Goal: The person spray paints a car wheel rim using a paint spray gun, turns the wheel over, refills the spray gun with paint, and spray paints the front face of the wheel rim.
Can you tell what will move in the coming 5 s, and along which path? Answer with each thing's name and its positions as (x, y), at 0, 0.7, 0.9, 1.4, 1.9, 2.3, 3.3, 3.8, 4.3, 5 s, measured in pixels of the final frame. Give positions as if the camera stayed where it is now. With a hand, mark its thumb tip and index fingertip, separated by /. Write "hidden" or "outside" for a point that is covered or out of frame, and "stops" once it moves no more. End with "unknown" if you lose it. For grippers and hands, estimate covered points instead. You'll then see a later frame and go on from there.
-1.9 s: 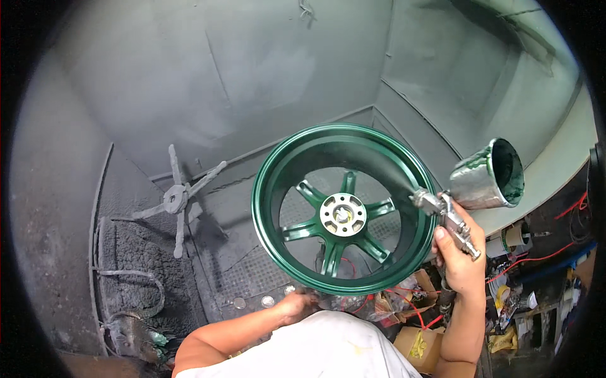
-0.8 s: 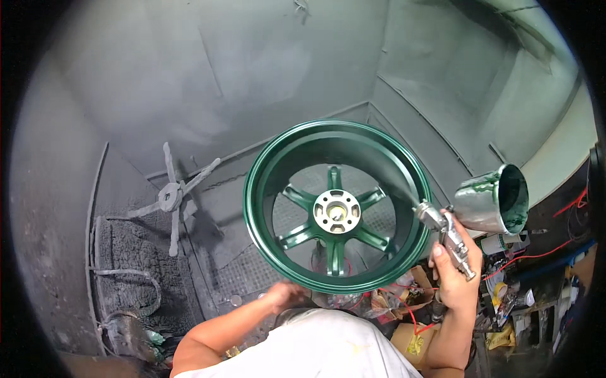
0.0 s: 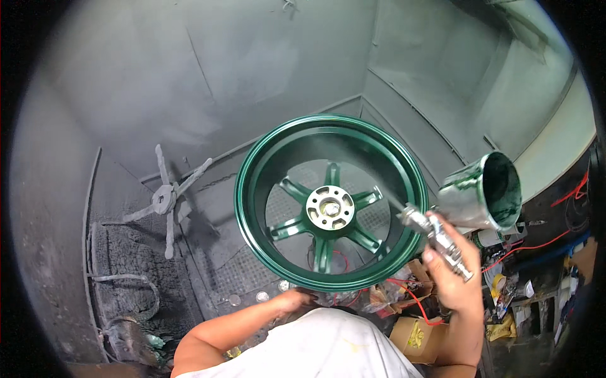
metal spray gun with paint cup: (454, 217) (433, 273) (442, 240) (460, 254) (425, 249) (453, 234) (441, 265) (447, 257) (424, 280) (443, 284)
red air hose: (417, 302) (415, 303) (415, 304) (428, 317) (422, 323) (419, 309) (396, 303) (416, 310) (399, 315) (385, 319)
left hand: (312, 301)/(319, 298) (323, 309)/(330, 301) (312, 301)/(319, 294) (304, 286)/(306, 281) (310, 296)/(315, 283) (285, 275)/(287, 271) (277, 257)/(281, 257) (314, 308)/(322, 305) (297, 284)/(300, 278) (273, 297)/(273, 292)
right hand: (426, 257)/(429, 221) (418, 319)/(409, 289) (416, 277)/(415, 242) (446, 292)/(448, 264) (403, 288)/(402, 256) (430, 263)/(435, 239) (423, 298)/(419, 268) (424, 284)/(430, 257) (400, 314)/(402, 280) (424, 299)/(433, 281)

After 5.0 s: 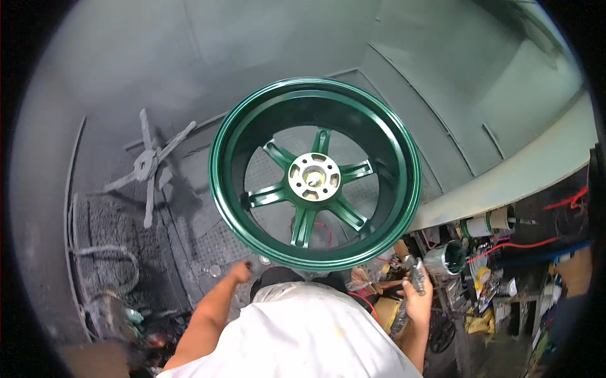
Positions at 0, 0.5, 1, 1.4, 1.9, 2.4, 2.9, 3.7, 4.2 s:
metal spray gun with paint cup: (426, 268) (379, 285) (316, 313) (194, 330) (121, 341) outside (418, 331) (439, 308) (455, 278)
red air hose: (365, 301) (392, 285) (364, 273) (294, 323) (255, 337) (329, 359) (369, 323) (370, 292) (391, 316)
left hand: (250, 271)/(250, 266) (287, 342)/(283, 336) outside outside outside outside (256, 376)/(252, 374) (284, 370)/(275, 366) (262, 377)/(260, 375)
right hand: (406, 283)/(416, 263) (372, 302)/(370, 285) (325, 319)/(321, 309) (216, 333)/(206, 321) (145, 342)/(129, 326) (247, 371)/(237, 348) (397, 328)/(406, 307) (414, 311)/(415, 290) (436, 286)/(439, 262)

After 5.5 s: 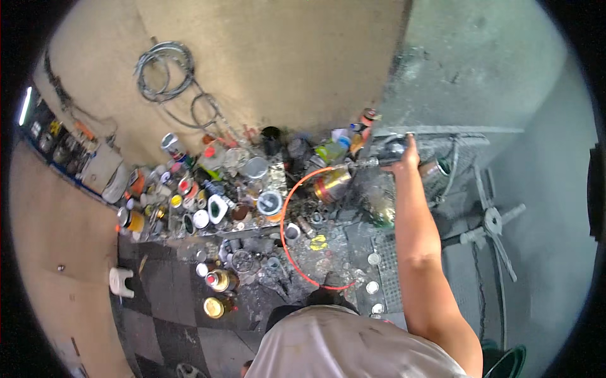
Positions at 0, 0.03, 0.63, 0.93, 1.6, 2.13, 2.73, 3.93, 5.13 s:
green car wheel rim: (502, 363) (502, 363) (502, 363) (502, 363) outside outside hidden outside outside
red air hose: (284, 241) (281, 242) (288, 231) (288, 231) (288, 231) (288, 231) (288, 231) (288, 231) (286, 253)
left hand: (255, 356)/(256, 358) (259, 359)/(260, 361) (235, 293)/(235, 294) (285, 276)/(287, 276) unknown
right hand: (404, 134)/(396, 145) (402, 132)/(393, 144) (355, 278)/(370, 267) (323, 357)/(334, 347) (429, 371)/(421, 365) outside outside outside (359, 360)/(352, 364)

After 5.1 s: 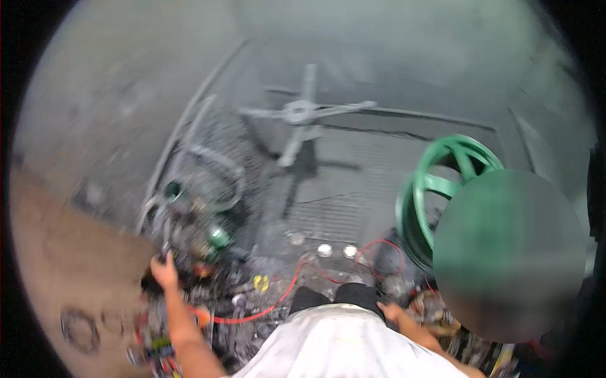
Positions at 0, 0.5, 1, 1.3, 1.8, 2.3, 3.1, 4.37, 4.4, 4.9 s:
metal spray gun with paint cup: (167, 215) (189, 206) (379, 295) (473, 324) (503, 324) (504, 273) (506, 206) (484, 358) (484, 358) (492, 347)
red air hose: (241, 320) (226, 326) (379, 346) (388, 347) (425, 326) (478, 267) (514, 266) (482, 366) (478, 368) (467, 357)
left hand: (167, 253)/(157, 256) (187, 239)/(177, 239) (326, 315)/(317, 309) (413, 344)/(409, 329) outside/(414, 371) (450, 268)/(464, 237) (458, 203)/(469, 187) (412, 340)/(412, 333) (412, 332)/(413, 323) (438, 282)/(447, 260)
right hand: (377, 305)/(384, 308) (356, 288)/(363, 281) (356, 316)/(367, 300) (446, 319)/(464, 312) (480, 329)/(492, 314) (465, 297)/(470, 277) (484, 228)/(484, 214) (451, 363)/(455, 345) (450, 363)/(453, 346) (470, 353)/(476, 338)

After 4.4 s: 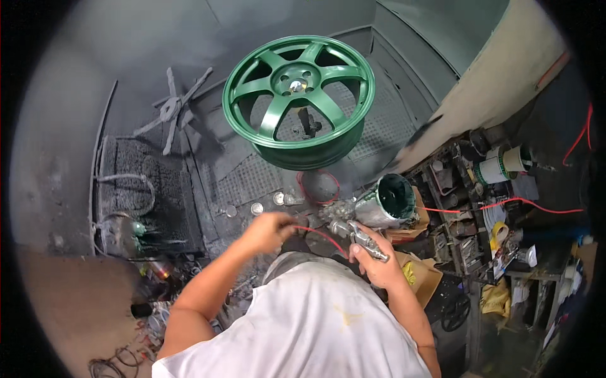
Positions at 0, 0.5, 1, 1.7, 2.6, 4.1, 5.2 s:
metal spray gun with paint cup: (365, 222) (402, 206) (401, 204) (391, 205) (422, 198) (382, 203) (405, 198)
red air hose: (320, 232) (361, 230) (350, 233) (348, 235) (364, 227) (340, 224) (360, 235)
left hand: (293, 232)/(293, 223) (277, 168)/(273, 145) (263, 164)/(262, 144) (256, 160)/(257, 142) (255, 158)/(256, 143) (273, 154)/(269, 149) (258, 159)/(260, 146)
right hand: (352, 249)/(352, 228) (383, 228)/(388, 208) (383, 220)/(392, 201) (374, 224)/(384, 205) (400, 215)/(412, 195) (365, 223)/(370, 205) (386, 215)/(393, 202)

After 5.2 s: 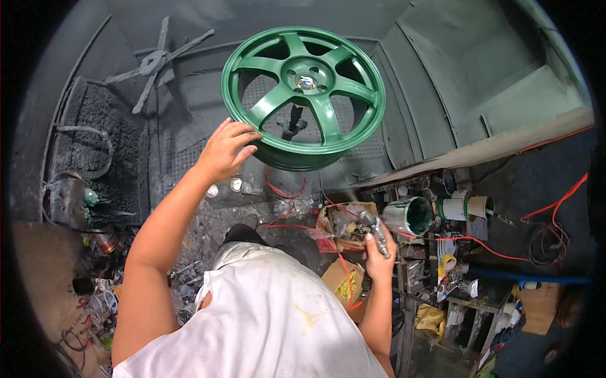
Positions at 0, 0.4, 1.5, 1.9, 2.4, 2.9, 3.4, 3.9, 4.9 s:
metal spray gun with paint cup: (386, 224) (352, 230) (406, 225) (351, 241) (393, 222) (373, 226) (346, 235) (371, 228) (385, 225)
red air hose: (336, 249) (317, 237) (333, 251) (292, 225) (331, 245) (322, 245) (302, 232) (325, 228) (323, 243)
left hand: (253, 150)/(258, 136) (232, 124)/(233, 112) (257, 144)/(259, 132) (236, 126)/(241, 120) (264, 144)/(263, 131) (256, 141)/(256, 126) (248, 131)/(248, 121) (237, 117)/(240, 113) (267, 138)/(265, 131)
right hand: (367, 236)/(373, 224) (339, 249)/(343, 230) (380, 237)/(394, 219) (330, 265)/(335, 239) (373, 235)/(383, 217) (354, 239)/(365, 221) (329, 256)/(332, 232) (350, 248)/(359, 225) (361, 239)/(373, 218)

